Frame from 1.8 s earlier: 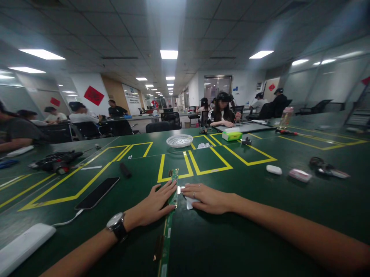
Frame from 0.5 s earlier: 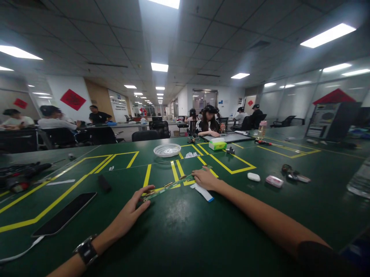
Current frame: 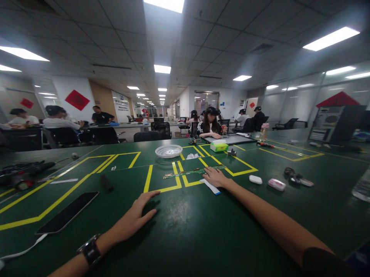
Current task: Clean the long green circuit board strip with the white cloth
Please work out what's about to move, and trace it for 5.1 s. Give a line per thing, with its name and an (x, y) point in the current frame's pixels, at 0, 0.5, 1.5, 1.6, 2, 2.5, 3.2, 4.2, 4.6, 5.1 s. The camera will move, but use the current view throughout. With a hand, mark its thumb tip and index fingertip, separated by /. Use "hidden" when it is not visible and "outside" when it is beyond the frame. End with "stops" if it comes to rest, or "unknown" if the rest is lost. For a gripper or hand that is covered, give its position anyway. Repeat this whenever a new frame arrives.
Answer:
long green circuit board strip: (194, 172) (194, 172) (163, 220) (163, 221) (163, 221) (160, 224) (160, 223) (187, 172) (185, 173) (154, 224)
white ribbon-like strip with blue tip: (211, 186) (211, 186) (202, 189) (188, 199) (169, 216) (169, 219) (167, 223) (208, 184) (209, 184) (203, 184)
left hand: (154, 209)/(159, 192) (150, 202)/(156, 191) (158, 213)/(161, 197) (158, 213)/(161, 197) (158, 214)/(161, 197) (158, 216)/(162, 200) (157, 220)/(162, 193) (147, 202)/(153, 189) (145, 198)/(151, 188) (158, 214)/(162, 195)
right hand: (203, 175)/(203, 170) (198, 169)/(199, 170) (197, 182)/(196, 181) (188, 192)/(185, 189) (172, 214)/(164, 206) (170, 217)/(161, 209) (169, 213)/(156, 214) (196, 174)/(200, 169) (192, 170)/(195, 171) (161, 219)/(155, 211)

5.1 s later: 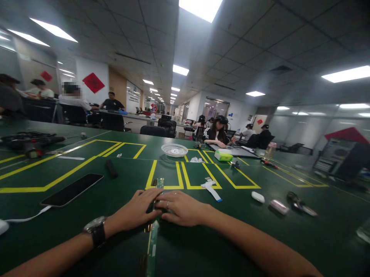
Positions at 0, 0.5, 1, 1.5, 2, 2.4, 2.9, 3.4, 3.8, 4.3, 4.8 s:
long green circuit board strip: (156, 219) (158, 219) (157, 221) (157, 221) (156, 221) (156, 221) (155, 221) (155, 220) (176, 198) (192, 181) (191, 180)
white ribbon-like strip with blue tip: (212, 191) (192, 196) (174, 217) (174, 218) (174, 218) (178, 218) (178, 218) (183, 220) (204, 209) (218, 200) (221, 200)
left hand: (161, 211)/(166, 193) (161, 211)/(165, 191) (162, 211)/(165, 192) (161, 212)/(165, 192) (162, 212)/(166, 194) (160, 214)/(167, 196) (161, 214)/(167, 196) (162, 213)/(167, 188) (156, 189)/(157, 177) (157, 194)/(161, 182) (157, 193)/(161, 183)
right hand: (165, 216)/(160, 207) (192, 195)/(189, 193) (177, 220)/(168, 212) (177, 221)/(167, 212) (177, 221)/(167, 214) (180, 220)/(168, 214) (179, 224)/(166, 213) (176, 207)/(164, 207) (191, 192)/(185, 189) (206, 183)/(206, 179) (208, 179)/(206, 178)

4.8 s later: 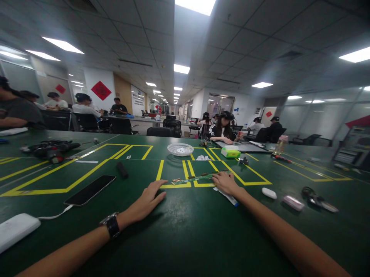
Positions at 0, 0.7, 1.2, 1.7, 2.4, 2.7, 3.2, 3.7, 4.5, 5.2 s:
long green circuit board strip: (198, 178) (168, 216) (168, 217) (168, 218) (167, 218) (166, 218) (186, 193) (204, 176) (170, 219) (171, 218)
white ribbon-like strip with blue tip: (228, 197) (229, 195) (203, 201) (184, 215) (186, 215) (187, 215) (211, 201) (227, 195) (227, 190) (193, 211)
left hand: (164, 192)/(168, 182) (170, 212)/(175, 194) (170, 210)/(174, 191) (170, 211)/(173, 192) (170, 213)/(176, 195) (170, 212)/(174, 187) (163, 189)/(166, 177) (166, 194)/(170, 182) (171, 212)/(177, 193) (171, 212)/(175, 193)
right hand: (214, 177)/(212, 175) (181, 211)/(173, 202) (202, 198)/(197, 193) (185, 213)/(176, 204) unknown

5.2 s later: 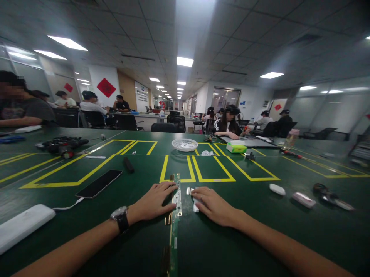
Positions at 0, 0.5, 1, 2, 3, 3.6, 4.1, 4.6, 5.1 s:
long green circuit board strip: (176, 212) (176, 211) (175, 212) (174, 213) (203, 171) (203, 171) (175, 208) stops
white ribbon-like strip with blue tip: (198, 205) (193, 212) (193, 212) (195, 212) (224, 191) (226, 189) (226, 188) (214, 188) (190, 207)
left hand: (177, 206)/(180, 187) (177, 205)/(180, 188) (176, 206)/(181, 189) (176, 206)/(183, 189) (170, 191)/(175, 181) (171, 190)/(176, 183) (175, 202)/(179, 187) stops
right hand: (197, 203)/(190, 195) (193, 211)/(183, 201) (192, 212)/(183, 202) (194, 210)/(180, 201) (213, 172)/(214, 171) (215, 169)/(216, 174) (182, 203)/(174, 197) (211, 184)/(209, 182) (190, 204)/(182, 196)

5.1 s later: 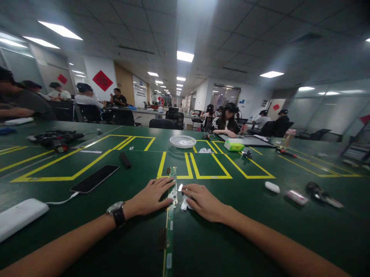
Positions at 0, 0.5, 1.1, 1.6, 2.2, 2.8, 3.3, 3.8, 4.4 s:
long green circuit board strip: (171, 205) (171, 205) (171, 206) (171, 206) (171, 206) (202, 174) (204, 169) (203, 170) (170, 206)
white ribbon-like strip with blue tip: (187, 202) (186, 202) (190, 203) (191, 204) (194, 205) (225, 193) (230, 191) (233, 190) (233, 187)
left hand: (172, 199)/(177, 182) (172, 200)/(177, 183) (172, 203)/(180, 185) (173, 202)/(180, 185) (174, 200)/(179, 179) (170, 187)/(174, 171) (171, 189)/(176, 174) (170, 186)/(175, 174) (173, 204)/(179, 182)
right hand: (187, 200)/(180, 192) (186, 202)/(179, 193) (191, 203)/(179, 194) (191, 200)/(179, 194) (189, 195)/(178, 197) (212, 175)/(208, 174) (216, 172)/(216, 169) (216, 170)/(213, 172) (184, 201)/(177, 192)

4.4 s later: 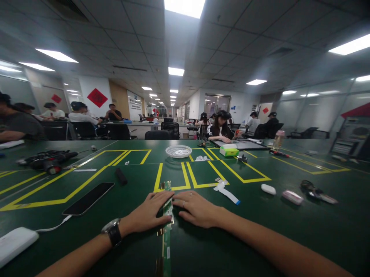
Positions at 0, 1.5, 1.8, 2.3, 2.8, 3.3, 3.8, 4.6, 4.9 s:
long green circuit board strip: (168, 220) (168, 220) (168, 220) (168, 221) (168, 221) (166, 221) (167, 218) (202, 181) (202, 181)
white ribbon-like strip with blue tip: (228, 193) (188, 215) (188, 215) (184, 216) (184, 216) (186, 217) (190, 219) (228, 198) (227, 196)
left hand: (171, 218)/(176, 194) (170, 215)/(173, 194) (170, 215)/(173, 194) (170, 215)/(173, 193) (171, 215)/(173, 193) (169, 217)/(175, 196) (167, 202)/(172, 188) (165, 199)/(169, 191) (166, 200)/(170, 191)
right hand: (181, 213)/(174, 204) (189, 213)/(178, 206) (189, 214)/(178, 204) (185, 216)/(176, 205) (184, 216)/(175, 206) (184, 216)/(171, 208) (178, 209)/(166, 205) (213, 181)/(214, 175) (215, 178)/(214, 175)

